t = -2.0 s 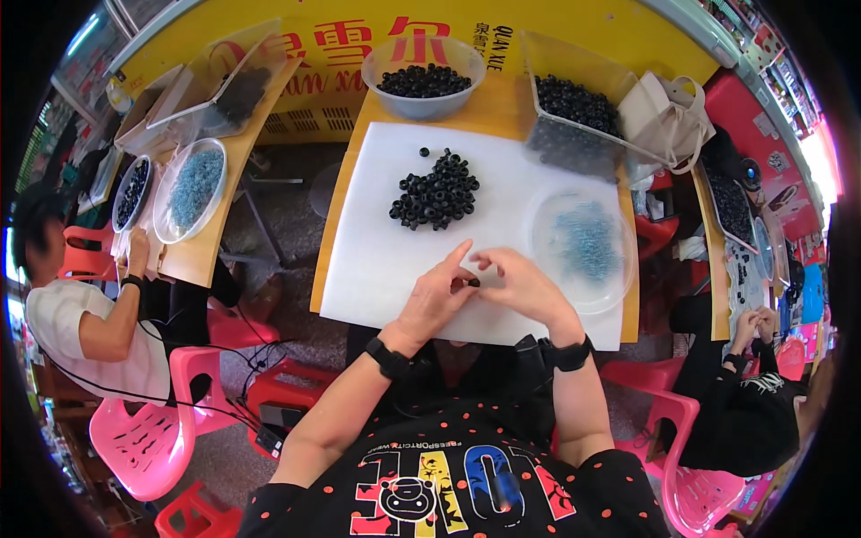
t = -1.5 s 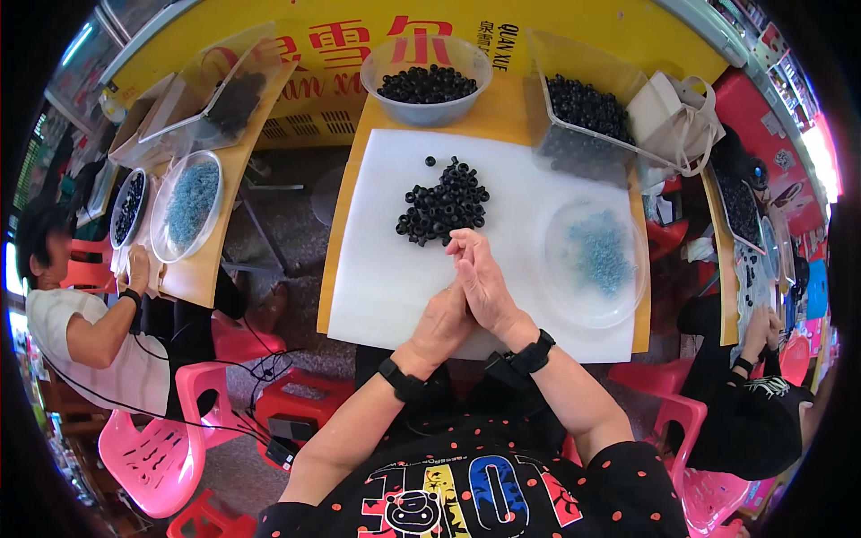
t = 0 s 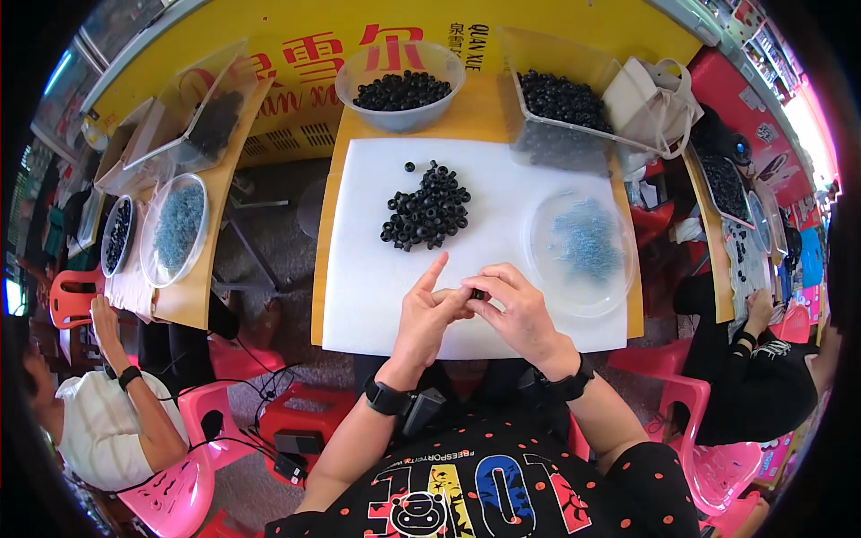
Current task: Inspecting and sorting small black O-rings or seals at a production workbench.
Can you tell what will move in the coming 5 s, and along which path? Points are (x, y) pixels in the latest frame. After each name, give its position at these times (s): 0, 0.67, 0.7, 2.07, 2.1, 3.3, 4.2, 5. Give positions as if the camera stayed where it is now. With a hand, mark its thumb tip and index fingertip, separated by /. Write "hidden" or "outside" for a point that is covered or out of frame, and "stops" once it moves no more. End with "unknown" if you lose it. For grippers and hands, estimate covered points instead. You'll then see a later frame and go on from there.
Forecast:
black round plastic cap: hidden (465, 196) (464, 194) (448, 297) (448, 296) (480, 303) (443, 306) (449, 293)
small black plastic plug: hidden hidden hidden hidden hidden hidden (458, 205) (466, 274)
left hand: (462, 289)/(442, 260) (427, 297)/(435, 280) (427, 297)/(435, 281) (442, 303)/(443, 287) (442, 303)/(443, 287) (479, 313)/(480, 292) (438, 316)/(440, 296) (444, 305)/(443, 286)
right hand: (473, 303)/(472, 283) (472, 197)/(465, 188) (471, 198)/(465, 188) (533, 254)/(533, 248) (533, 256)/(533, 250) (496, 311)/(496, 296) (462, 211)/(461, 199) (476, 274)/(464, 263)

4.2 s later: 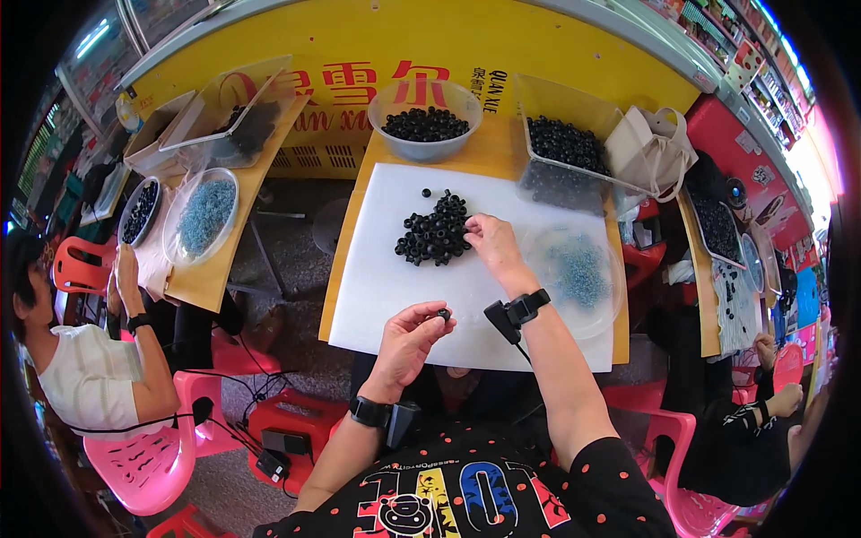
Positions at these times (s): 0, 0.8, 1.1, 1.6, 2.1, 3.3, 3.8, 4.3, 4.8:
black round plastic cap: (444, 315) (450, 304) (454, 306) (456, 310) (455, 315) hidden (468, 321) hidden hidden
small black plastic plug: (465, 231) (467, 286) (463, 302) (461, 308) (460, 318) hidden hidden hidden hidden
left hand: (439, 322)/(442, 305) (444, 313)/(445, 296) (452, 316)/(452, 296) (454, 320)/(456, 300) (450, 322)/(454, 305) (465, 322)/(465, 296) (468, 326)/(460, 288) (462, 325)/(459, 298) (461, 316)/(456, 290)
right hand: (468, 237)/(469, 226) (475, 287)/(466, 277) (473, 303)/(464, 294) (471, 310)/(466, 302) (465, 324)/(465, 315) (474, 327)/(468, 312) (455, 271)/(459, 246) (431, 283)/(430, 253) (512, 270)/(508, 249)

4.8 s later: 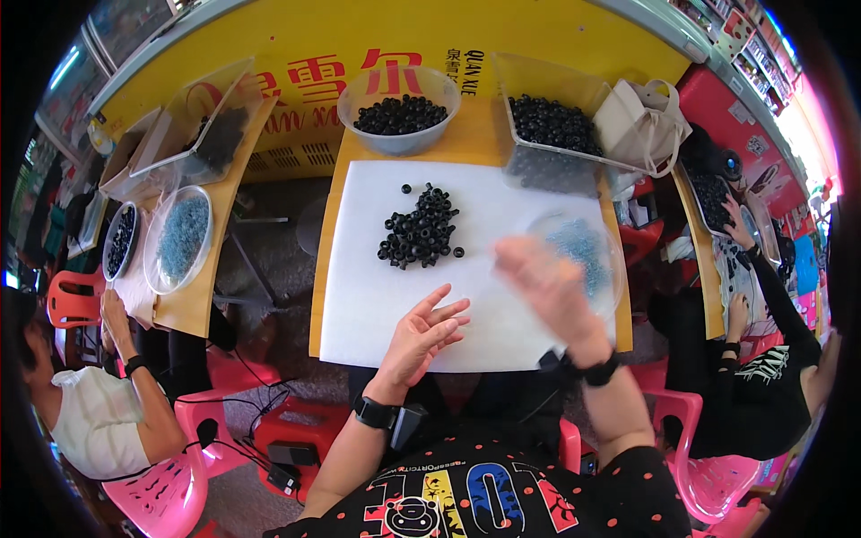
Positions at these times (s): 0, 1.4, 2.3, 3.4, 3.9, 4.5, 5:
small black plastic plug: hidden hidden hidden hidden (457, 210) (468, 237) (479, 266)
tiny translucent blue insert: hidden hidden (464, 309) hidden (438, 309) (441, 309) (446, 302)
left hand: (455, 321)/(447, 290) (435, 313)/(439, 301) (448, 314)/(450, 300) (449, 314)/(446, 300) (431, 315)/(431, 305) (434, 315)/(435, 305) (437, 309)/(440, 296)
right hand: (506, 270)/(500, 250) (524, 250)/(524, 250) (479, 315)/(482, 313) (468, 321)/(464, 305) (464, 215)/(459, 207) (469, 214)/(468, 210) (489, 267)/(479, 258)

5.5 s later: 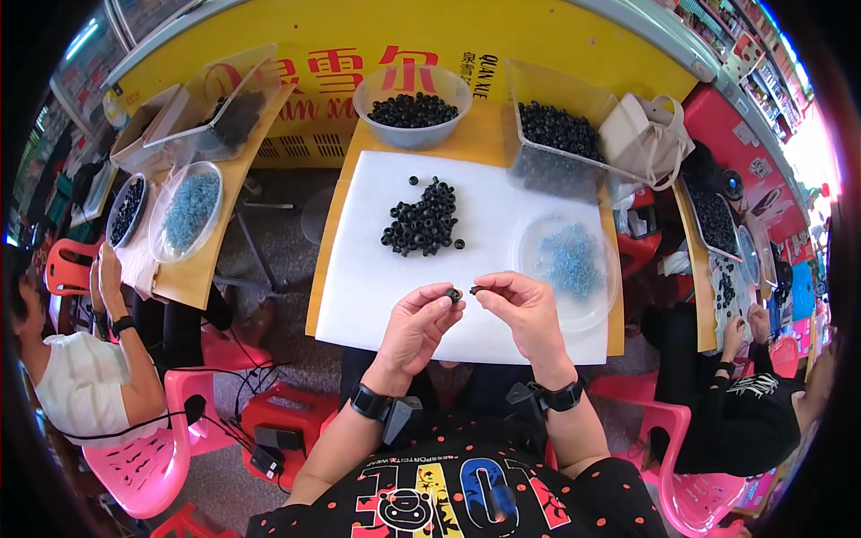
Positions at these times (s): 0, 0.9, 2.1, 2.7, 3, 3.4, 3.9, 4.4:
small black plastic plug: (474, 289) (457, 309) hidden hidden hidden hidden hidden hidden
left hand: (444, 300)/(447, 286) (444, 308)/(450, 290) (452, 313)/(446, 278) (450, 316)/(440, 275) (453, 319)/(450, 297) (450, 323)/(446, 296) (447, 322)/(440, 292) (444, 307)/(437, 280)
right hand: (481, 297)/(479, 283) (462, 320)/(465, 305) (458, 320)/(451, 303) (433, 257)/(426, 237) (419, 275)/(416, 248) (407, 275)/(401, 248) (417, 270)/(407, 256) (450, 314)/(450, 290)

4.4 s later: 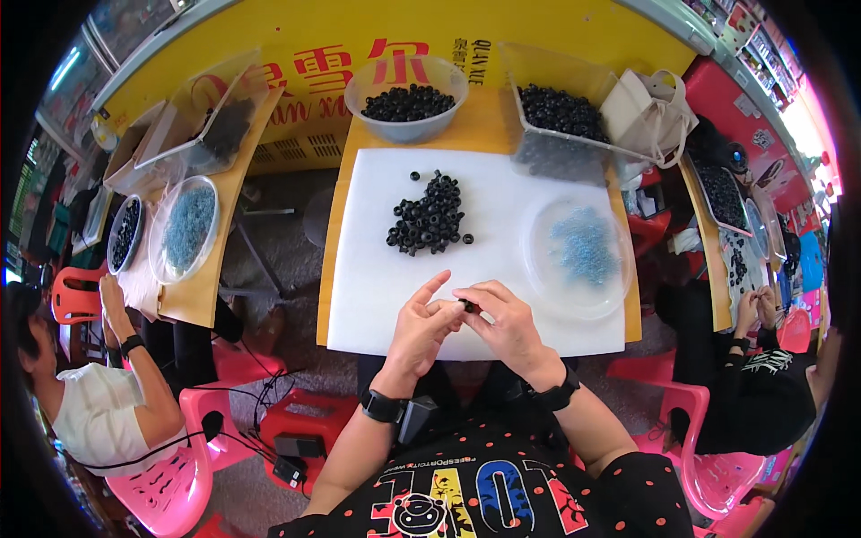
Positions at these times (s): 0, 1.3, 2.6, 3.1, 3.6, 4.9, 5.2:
black round plastic cap: (467, 238) (449, 308) (460, 299) (440, 303) (447, 297) (459, 302) (463, 305)
small black plastic plug: hidden hidden hidden hidden (477, 244) (476, 294) (475, 302)
tiny translucent blue insert: hidden hidden hidden (439, 301) (447, 297) (459, 300) (463, 303)
left hand: (457, 307)/(447, 278) (438, 305)/(443, 291) (453, 305)/(456, 289) (432, 307)/(435, 290) (439, 303)/(443, 288) (449, 305)/(455, 292) (452, 308)/(457, 295)
right hand: (463, 314)/(462, 290) (518, 276)/(514, 271) (477, 307)/(470, 294) (475, 231)/(470, 219) (479, 249)/(483, 245) (483, 300)/(477, 288) (484, 307)/(479, 296)

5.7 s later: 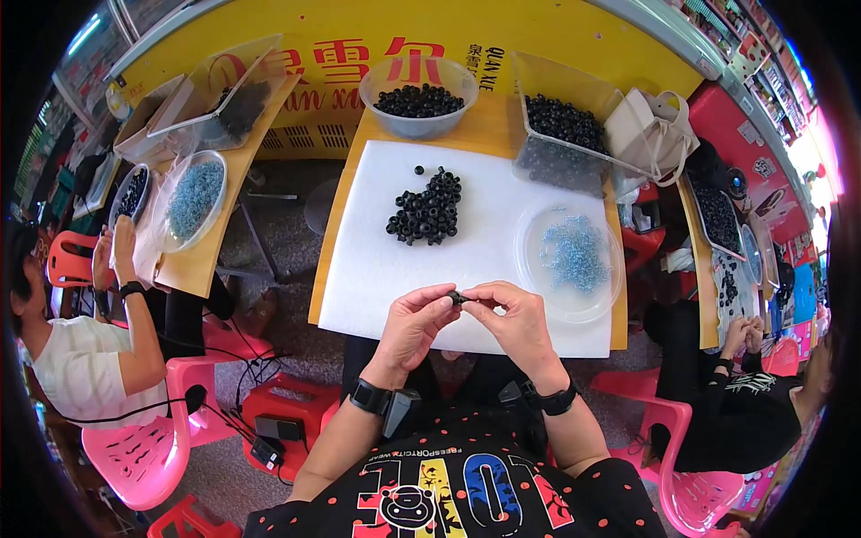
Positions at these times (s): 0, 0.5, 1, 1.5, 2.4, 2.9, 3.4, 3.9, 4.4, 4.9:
black round plastic cap: (455, 297) (459, 309) (463, 327) (458, 295) (465, 297) (464, 294) (456, 294) (464, 310) (470, 314) (470, 318)
left hand: (445, 301)/(452, 286) (450, 310)/(457, 285) (455, 328)/(465, 289) (456, 299)/(451, 254) (465, 305)/(455, 256) (458, 302)/(461, 287) (447, 297)/(454, 284) (457, 306)/(463, 286) (465, 307)/(478, 291) (463, 315)/(472, 291)
right hand: (471, 306)/(469, 292) (463, 322)/(461, 302) (461, 340)/(453, 315) (468, 306)/(464, 284) (470, 256)/(463, 253) (469, 301)/(469, 292) (463, 308)/(469, 294) (462, 325)/(460, 299) (466, 329)/(466, 300) (471, 332)/(467, 308)

